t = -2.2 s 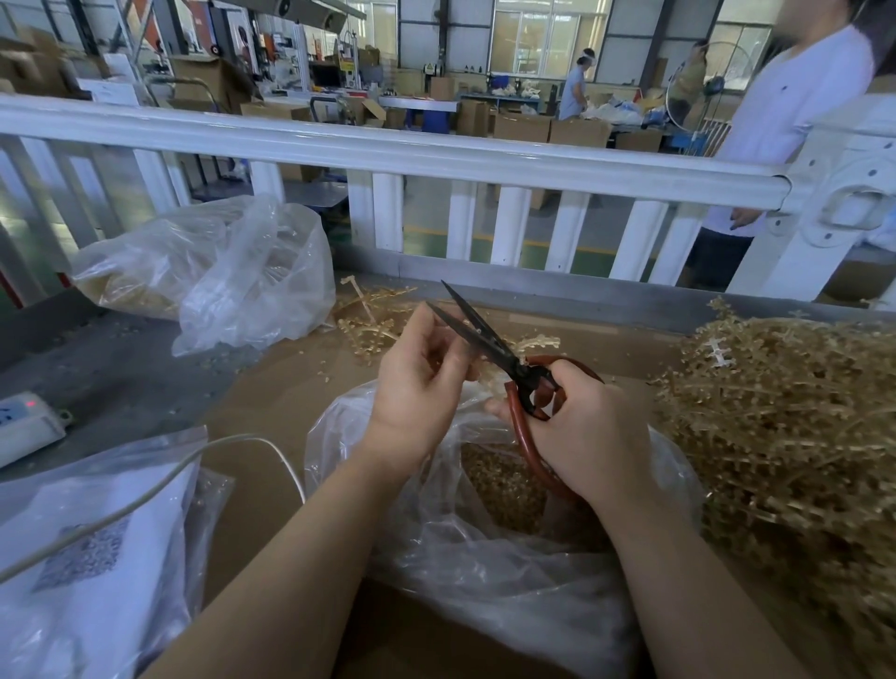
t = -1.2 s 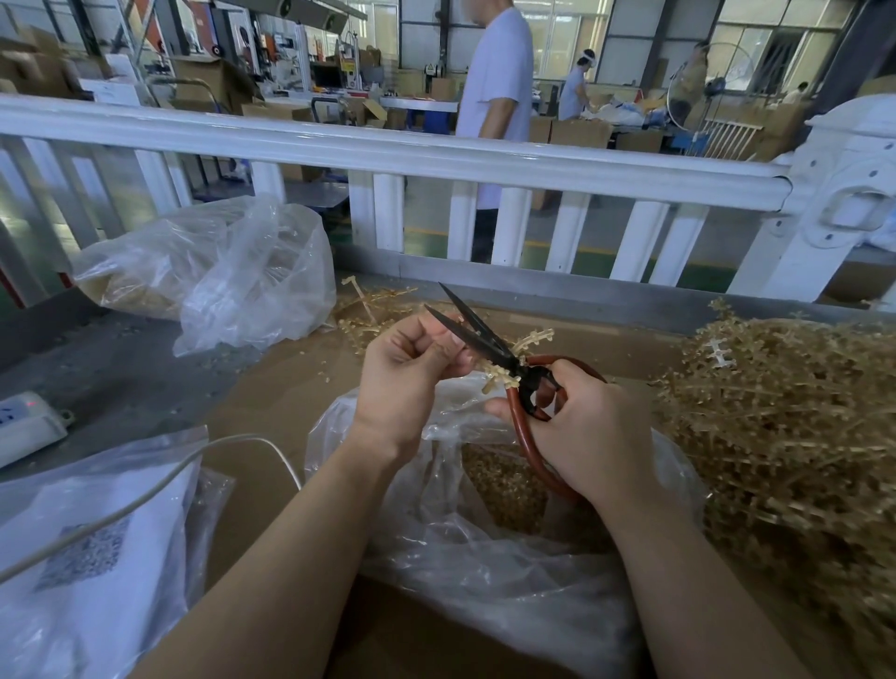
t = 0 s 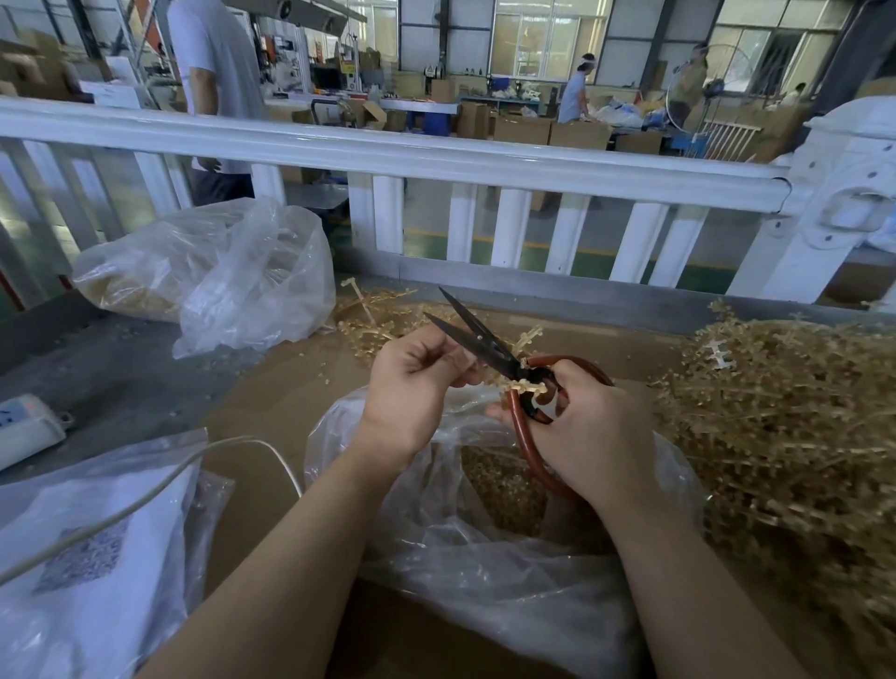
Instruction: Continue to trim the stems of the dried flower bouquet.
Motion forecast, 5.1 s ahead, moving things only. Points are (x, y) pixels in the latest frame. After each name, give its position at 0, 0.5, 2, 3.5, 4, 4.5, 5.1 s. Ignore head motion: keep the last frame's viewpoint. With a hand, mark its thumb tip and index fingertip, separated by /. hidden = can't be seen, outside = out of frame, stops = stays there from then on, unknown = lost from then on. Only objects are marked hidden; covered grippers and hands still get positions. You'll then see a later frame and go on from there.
red-handled scissors: (521, 372) (518, 373) (580, 344) (654, 354) (639, 353) (624, 352) (632, 344)
branched golden dried sprig: hidden hidden hidden hidden hidden (575, 296) (470, 301)
left hand: (460, 354)/(475, 357) (459, 349)/(479, 347) (399, 341)/(415, 329) unknown
right hand: (492, 397)/(524, 377) (490, 403)/(523, 388) (545, 362)/(550, 392) (572, 405)/(616, 359) unknown

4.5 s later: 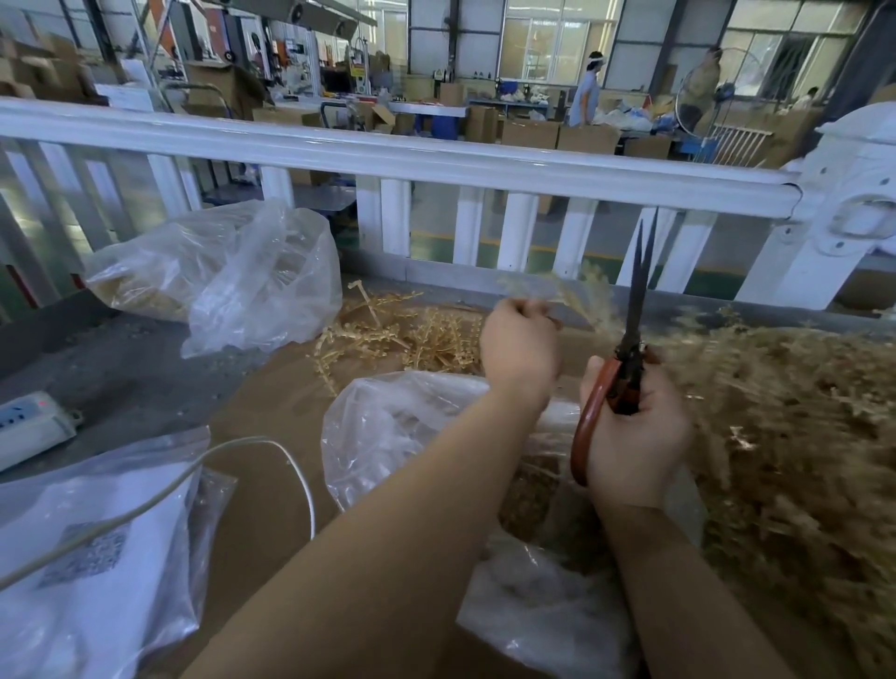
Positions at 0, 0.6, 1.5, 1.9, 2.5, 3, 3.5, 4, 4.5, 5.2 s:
red-handled scissors: (629, 357) (637, 349) (564, 373) (534, 383) (586, 343) (588, 340) (609, 335) (590, 339) (575, 347) (533, 383)
branched golden dried sprig: (581, 301) (475, 304) (487, 351) (493, 372) (492, 341) (503, 372) (541, 369) (510, 365) (480, 357) (432, 324)
left hand: (532, 307)/(547, 308) (456, 305)/(474, 312) (488, 334)/(523, 382) (506, 394)/(512, 362) (484, 366)/(490, 313) (506, 357)/(471, 316) (536, 398)/(537, 309) (538, 388)/(539, 386) (513, 373)/(509, 372) (479, 349)/(478, 341)
right hand: (599, 356)/(598, 363) (605, 351)/(590, 382) unknown

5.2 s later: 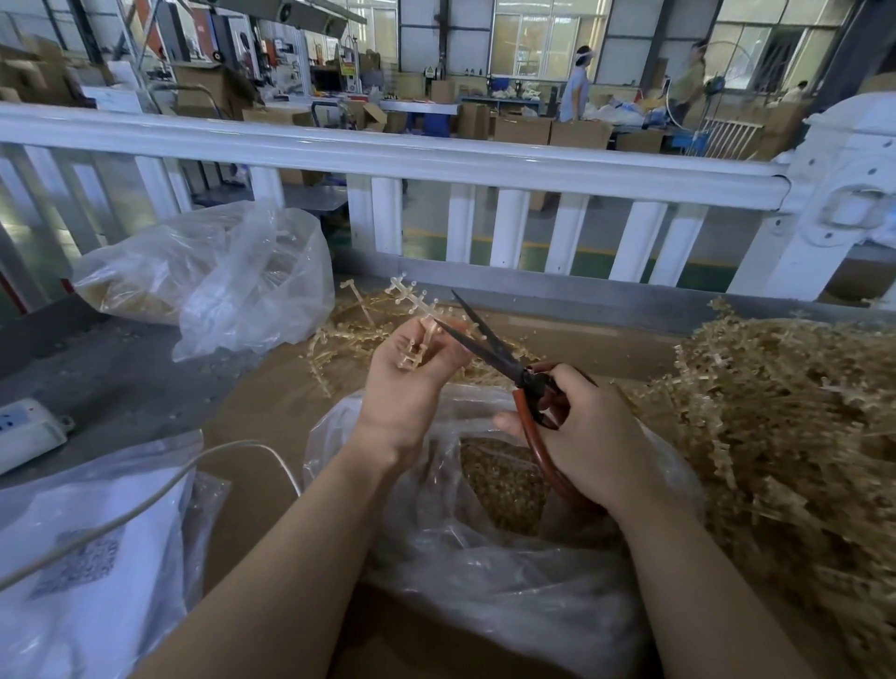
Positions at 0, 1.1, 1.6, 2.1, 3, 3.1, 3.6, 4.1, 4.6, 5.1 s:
branched golden dried sprig: (424, 322) (422, 323) (420, 323) (431, 332) (439, 331) (442, 332) (448, 335) (456, 339) (457, 342) (456, 355)
left hand: (471, 346)/(470, 338) (468, 353)/(460, 352) (467, 349)/(462, 347) (482, 365)/(481, 366) (469, 354)/(474, 359) (478, 357)/(486, 363) (482, 359)/(490, 361) (485, 369)/(486, 369) (486, 359)/(480, 351) (462, 348)/(462, 354)

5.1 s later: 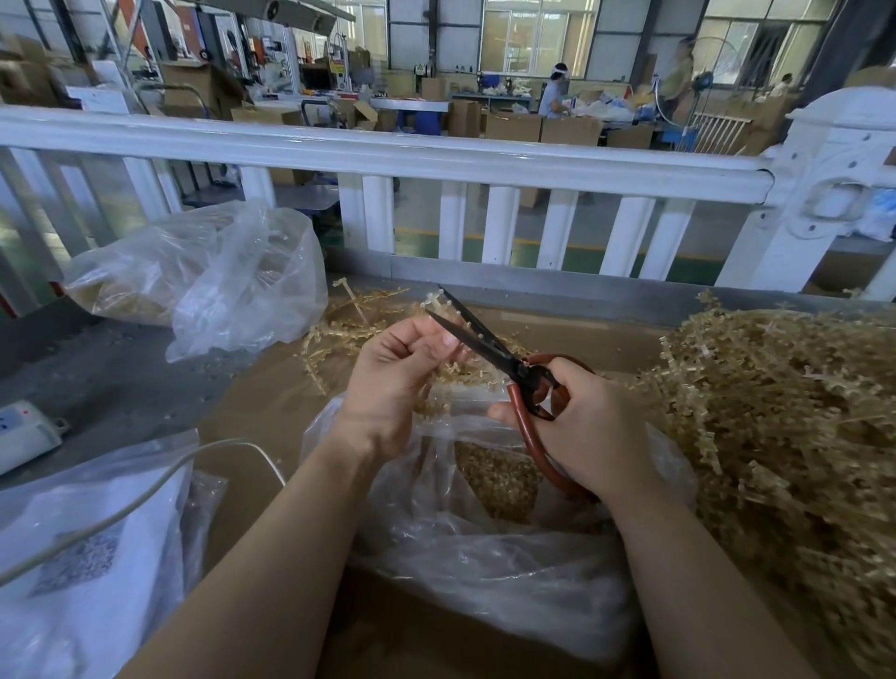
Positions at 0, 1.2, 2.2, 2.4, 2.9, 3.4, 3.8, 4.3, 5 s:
branched golden dried sprig: (448, 350) (461, 373) (464, 378) (463, 377) (463, 368) (462, 382) (464, 388) (463, 390) (468, 398)
left hand: (455, 343)/(454, 349) (466, 358)/(480, 351) (465, 361)/(475, 355) (464, 361)/(470, 355) (456, 344)/(453, 346) (462, 351)/(469, 348) (468, 363)/(478, 358) (461, 358)/(467, 364) (469, 371)/(480, 365)
right hand: (493, 402)/(523, 390) (490, 403)/(527, 380) (491, 399)/(525, 383) (491, 400)/(525, 381) (500, 385)/(543, 378) (490, 401)/(524, 382) (509, 403)/(528, 385) (498, 399)/(532, 396) (492, 399)/(530, 386)

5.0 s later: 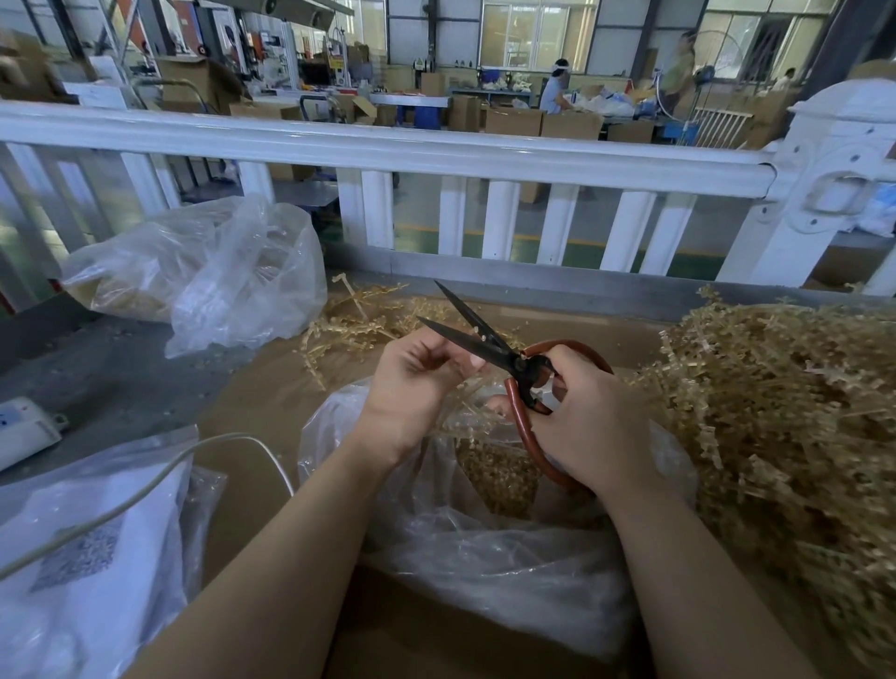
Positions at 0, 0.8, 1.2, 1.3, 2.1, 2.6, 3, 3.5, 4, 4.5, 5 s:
red-handled scissors: (519, 367) (521, 368) (520, 366) (520, 366) (520, 368) (517, 366) (535, 350) (591, 325) (595, 323) (580, 327) (577, 326)
branched golden dried sprig: (469, 392) (470, 397) (472, 396) (472, 397) (472, 399) (472, 395) (482, 384) (525, 347) (529, 342) (524, 341) (516, 333)
left hand: (470, 365)/(481, 359) (468, 347)/(479, 342) (473, 351)/(486, 347) (475, 353)/(487, 348) (477, 352)/(491, 348) (474, 350)/(487, 346) (475, 349)/(480, 348) (490, 341)/(449, 351) (532, 367)/(518, 404) (512, 346)/(516, 359) (508, 362)/(503, 345)
right hand: (492, 393)/(530, 380) (491, 394)/(523, 378) (492, 393)/(523, 377) (490, 394)/(523, 377) (490, 397)/(515, 378) (487, 397)/(516, 381) (502, 378)/(520, 383) (542, 347)/(538, 354) (546, 343)/(546, 351) (534, 352)/(535, 357) (531, 349)/(538, 356)

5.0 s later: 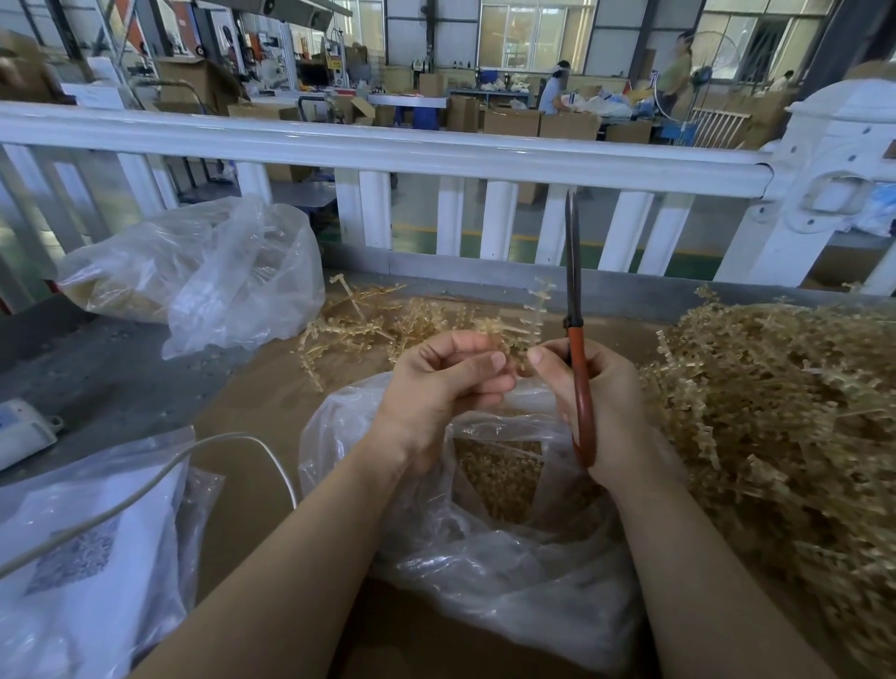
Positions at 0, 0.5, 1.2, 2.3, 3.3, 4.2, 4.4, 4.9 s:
red-handled scissors: (574, 326) (530, 355) (518, 363) (514, 365) (514, 364) (508, 374) (530, 355) (544, 340)
branched golden dried sprig: (514, 333) (461, 292) (463, 289) (462, 291) (469, 292) (446, 288) (485, 319) (521, 350)
left hand: (505, 363)/(501, 346) (460, 339)/(451, 315) (461, 344)/(457, 322) (462, 337)/(452, 318) (465, 343)/(464, 324) (452, 342)/(447, 326) (475, 360)/(465, 345) (522, 394)/(524, 382)
right hand: (528, 350)/(535, 356) (487, 385)/(518, 375) (484, 393)/(524, 373) (482, 395)/(525, 398) (483, 394)/(513, 384) (477, 402)/(510, 398) (492, 378)/(511, 383) (512, 369)/(519, 366)

